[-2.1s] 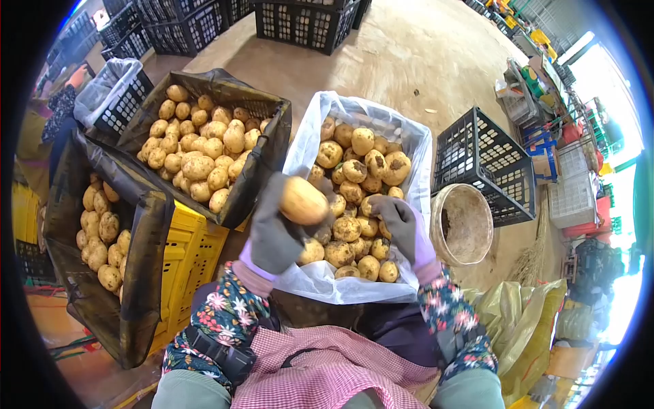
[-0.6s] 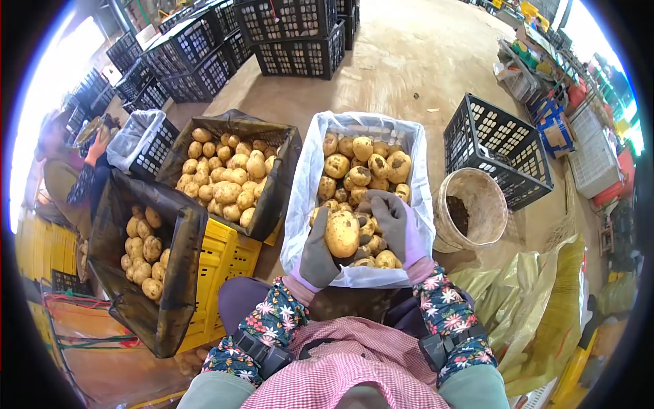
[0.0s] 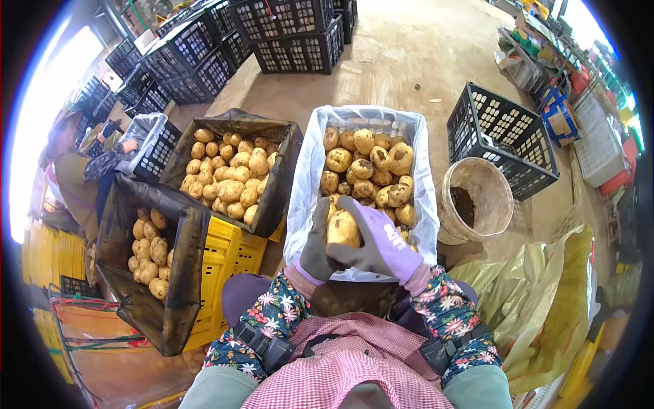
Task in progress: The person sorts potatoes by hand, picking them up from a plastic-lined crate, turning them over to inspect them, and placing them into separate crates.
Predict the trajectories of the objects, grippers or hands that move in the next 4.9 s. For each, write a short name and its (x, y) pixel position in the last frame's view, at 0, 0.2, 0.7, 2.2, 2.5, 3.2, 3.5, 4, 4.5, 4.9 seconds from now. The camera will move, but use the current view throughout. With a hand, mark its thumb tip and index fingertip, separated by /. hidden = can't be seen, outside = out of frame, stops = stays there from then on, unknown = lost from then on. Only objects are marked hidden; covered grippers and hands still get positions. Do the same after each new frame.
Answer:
oblong yellow potato: (343, 231) (344, 223) (297, 214) hidden hidden hidden hidden hidden hidden hidden
round dirt-spotted potato: hidden hidden hidden (339, 232) (332, 222) (349, 229) (352, 229) (344, 224) (343, 223) (346, 228)
left hand: (322, 202)/(358, 203) (331, 206)/(361, 209) (282, 200)/(303, 197) (325, 225)/(336, 208) (308, 210)/(337, 208) (359, 247)/(343, 208) (355, 249)/(343, 208) (353, 244)/(339, 201) (349, 248)/(337, 198) (358, 246)/(337, 205)
right hand: (336, 247)/(346, 200) (338, 238)/(349, 192) (362, 209)/(361, 199) (345, 206)/(346, 204) (467, 177)/(472, 169) (357, 223)/(356, 199) (359, 219)/(358, 201) (364, 204)/(356, 195) (346, 223)/(340, 201) (352, 217)/(350, 204)

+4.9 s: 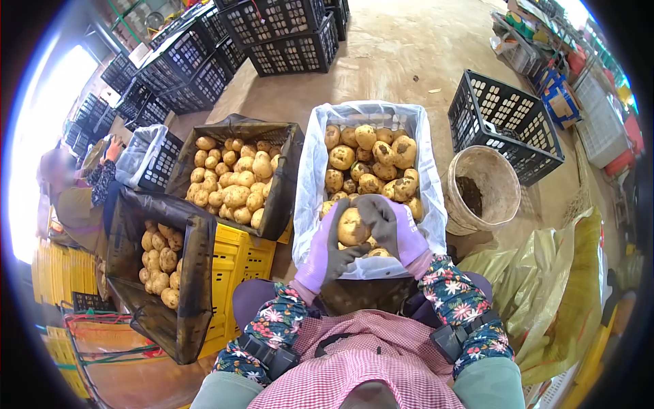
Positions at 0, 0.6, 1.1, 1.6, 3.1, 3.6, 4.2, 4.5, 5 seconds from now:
round dirt-spotted potato: (353, 227) (350, 221) (349, 222) (348, 223) (158, 253) hidden hidden hidden hidden
round muddy potato: hidden hidden hidden hidden (352, 209) (350, 218) (355, 224) (343, 219) (348, 219)
left hand: (366, 244)/(342, 204) (356, 240)/(329, 202) (359, 238)/(330, 201) (354, 239)/(336, 201) (355, 230)/(338, 188) (364, 241)/(346, 202) (366, 247)/(350, 207) (360, 236)/(335, 202) (361, 236)/(340, 203)
right hand: (358, 215)/(355, 202) (356, 227)/(348, 206) (357, 218)/(348, 204) (358, 221)/(349, 205) (363, 199)/(354, 189) (348, 224)/(356, 198) (366, 215)/(363, 199) (361, 220)/(355, 202) (367, 208)/(358, 202)

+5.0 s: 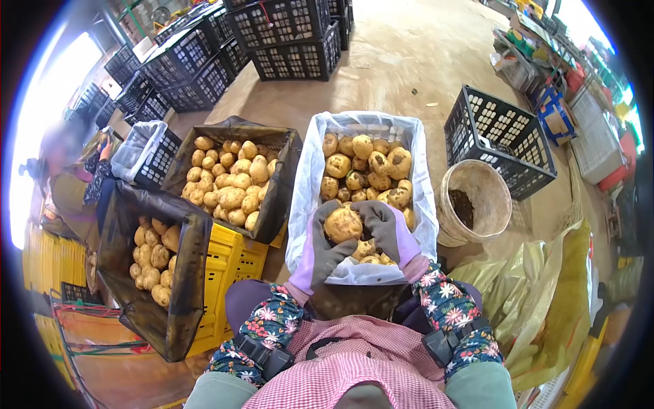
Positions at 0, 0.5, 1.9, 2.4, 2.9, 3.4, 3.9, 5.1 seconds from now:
round muddy potato: (343, 225) (328, 228) hidden hidden hidden hidden hidden hidden
large pale yellow potato: hidden hidden (364, 224) (371, 211) (343, 223) (244, 181) hidden hidden
left hand: (355, 241)/(337, 208) (307, 215)/(338, 211) (356, 235)/(338, 203) (349, 210)/(345, 195) (355, 228)/(346, 201) (249, 195)/(263, 187) (275, 186)/(288, 187) (343, 230)/(348, 210)
right hand: (362, 215)/(354, 209) (368, 208)/(367, 196) (377, 218)/(363, 205) (386, 195)/(375, 189) (363, 205)/(365, 183) (383, 203)/(379, 197) (329, 209)/(336, 197) (366, 212)/(360, 206)

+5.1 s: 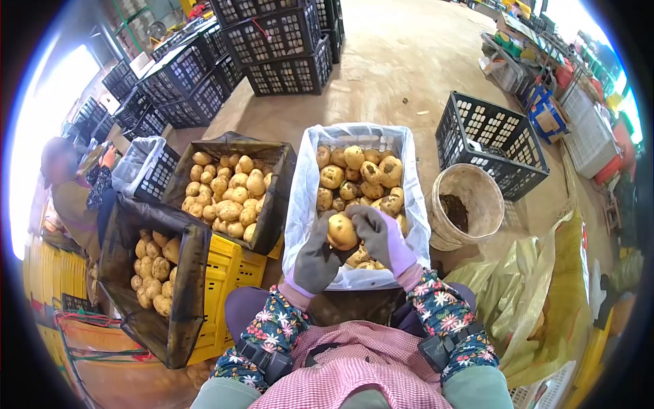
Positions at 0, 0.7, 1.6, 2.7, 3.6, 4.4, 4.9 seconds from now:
yellow potato with dark spots: (341, 231) (343, 237) (300, 226) hidden hidden hidden hidden
left hand: (334, 235)/(339, 216) (319, 225)/(340, 216) (277, 211)/(301, 211) (284, 202)/(299, 199) (347, 259)/(338, 212) (337, 233)/(337, 214) (315, 221)/(339, 219)
right hand: (356, 217)/(350, 212) (369, 199)/(367, 201) (366, 215)/(363, 205) (369, 230)/(370, 213) (336, 240)/(346, 203) (354, 216)/(352, 202) (353, 214)/(349, 209)

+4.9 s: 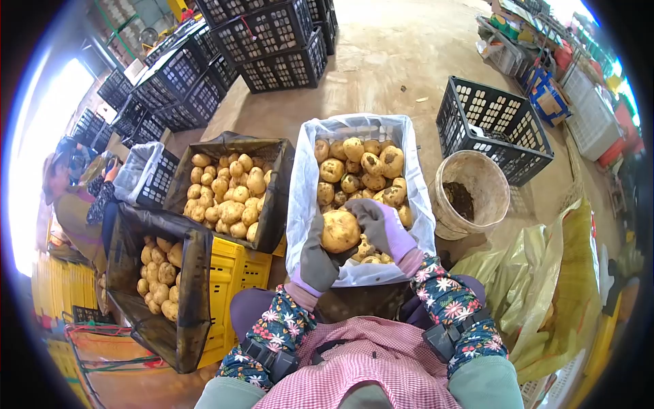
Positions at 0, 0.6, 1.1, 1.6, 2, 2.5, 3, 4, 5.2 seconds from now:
large golden potato: (339, 231) (333, 228) (246, 191) hidden hidden hidden hidden hidden hidden
small muddy potato: hidden hidden hidden hidden (347, 232) (347, 235) (342, 217) (293, 218) (332, 263)
left hand: (314, 219)/(339, 215) (310, 212)/(340, 210) (240, 199)/(262, 190) (281, 202)/(296, 201) (354, 252)/(338, 214) (359, 251)/(343, 219) (343, 241)/(343, 209) (285, 205)/(290, 194) (344, 244)/(329, 209)
right hand: (354, 210)/(349, 205) (345, 221)/(344, 202) (377, 209)/(374, 201) (345, 236)/(337, 224) (344, 228)/(341, 229) (338, 217)/(346, 225) (342, 214)/(349, 212) (340, 229)/(329, 223) (334, 216)/(341, 198)

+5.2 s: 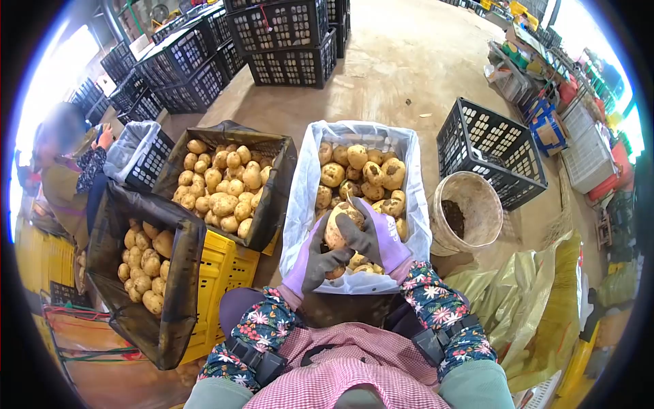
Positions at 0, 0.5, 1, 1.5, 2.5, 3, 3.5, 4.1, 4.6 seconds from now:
small muddy potato: (334, 270) (337, 272) (331, 273) (327, 268) (319, 267) (325, 266) (327, 269) (329, 273) hidden
left hand: (349, 253)/(335, 216) (350, 246)/(339, 215) (332, 238)/(346, 234) (330, 238)/(332, 220) (330, 241)/(328, 214) (346, 247)/(326, 206) (341, 251)/(323, 200) (349, 254)/(338, 213) (350, 260)/(336, 217)
right hand: (342, 223)/(349, 205) (361, 203)/(349, 217) (355, 205)/(352, 215) (353, 215)/(345, 211) (354, 216)/(335, 214) (360, 207)/(352, 195) (353, 213)/(343, 207) (338, 240)/(335, 210) (345, 221)/(341, 216)

